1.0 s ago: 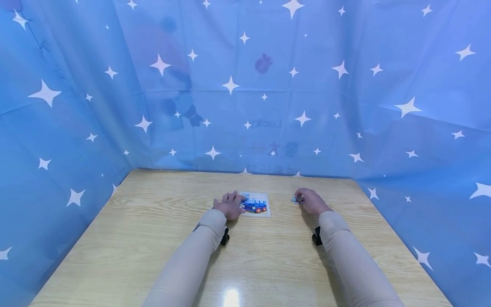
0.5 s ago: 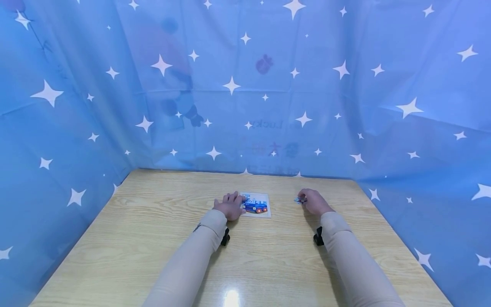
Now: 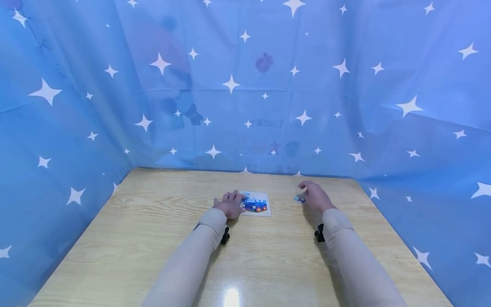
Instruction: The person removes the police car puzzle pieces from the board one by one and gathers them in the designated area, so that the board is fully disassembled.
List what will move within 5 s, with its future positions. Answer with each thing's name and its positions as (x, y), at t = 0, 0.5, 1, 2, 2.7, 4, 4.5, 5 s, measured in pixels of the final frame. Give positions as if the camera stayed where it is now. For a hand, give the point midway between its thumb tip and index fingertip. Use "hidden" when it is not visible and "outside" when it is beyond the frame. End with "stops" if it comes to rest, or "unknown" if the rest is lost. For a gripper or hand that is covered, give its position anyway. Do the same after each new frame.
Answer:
right hand: (307, 191) (278, 192) (265, 194) (255, 196) stops

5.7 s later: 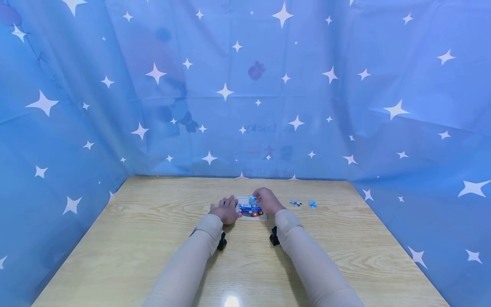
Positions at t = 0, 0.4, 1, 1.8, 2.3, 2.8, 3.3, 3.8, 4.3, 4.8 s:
light blue corner puzzle piece: (252, 200) (260, 200) (268, 200) (277, 203) (276, 202) (275, 202) hidden hidden hidden hidden
right hand: (260, 199) (267, 198) (275, 199) (285, 201) (284, 201) (280, 199) (266, 207) stops

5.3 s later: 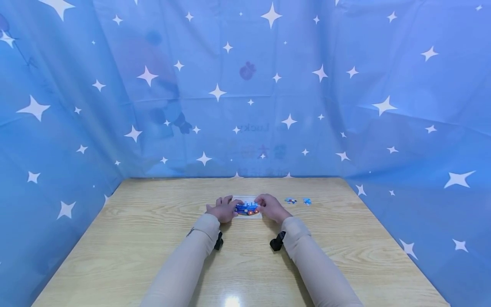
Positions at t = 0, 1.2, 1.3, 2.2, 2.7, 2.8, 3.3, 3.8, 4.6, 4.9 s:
blue puzzle piece with car hood: (254, 206) (253, 205) (253, 205) (257, 205) (264, 205) (264, 205) stops
right hand: (261, 206) (261, 206) (261, 206) (267, 205) (273, 204) (274, 204) stops

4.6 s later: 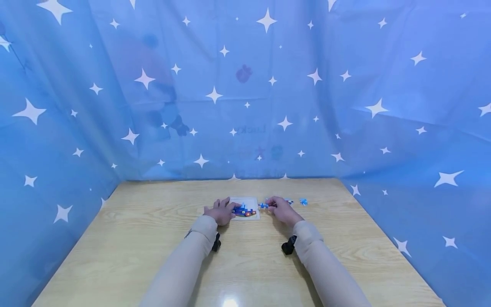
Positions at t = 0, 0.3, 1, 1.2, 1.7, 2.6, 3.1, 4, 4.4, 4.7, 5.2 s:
blue puzzle piece with car hood: (264, 206) (265, 205) (275, 205) (278, 204) (289, 203) (302, 209) (306, 211) stops
right hand: (274, 206) (275, 206) (284, 204) (289, 204) (299, 203) (313, 209) (315, 211) (299, 201) (273, 200) (256, 203) (251, 207)

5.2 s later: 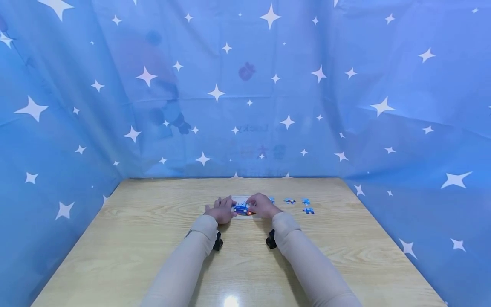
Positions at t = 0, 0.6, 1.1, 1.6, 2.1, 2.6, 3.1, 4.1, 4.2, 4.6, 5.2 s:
blue puzzle piece with car windows: (244, 207) (244, 207) (244, 207) (244, 206) (244, 205) (245, 204) (248, 203) (257, 200) (258, 201) (264, 201) (272, 201)
right hand: (253, 207) (253, 206) (252, 206) (252, 205) (251, 206) (253, 205) (255, 204) (265, 201) (266, 201) (272, 202) (281, 203)

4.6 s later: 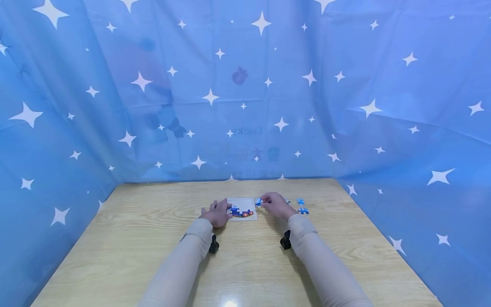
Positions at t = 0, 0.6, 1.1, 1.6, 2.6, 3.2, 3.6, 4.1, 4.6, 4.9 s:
blue puzzle piece with car windows: (259, 202) (267, 202) (277, 205) (284, 208) (288, 211) stops
right hand: (267, 203) (276, 203) (286, 205) (293, 209) (296, 209) (271, 203) (252, 205) (241, 208) stops

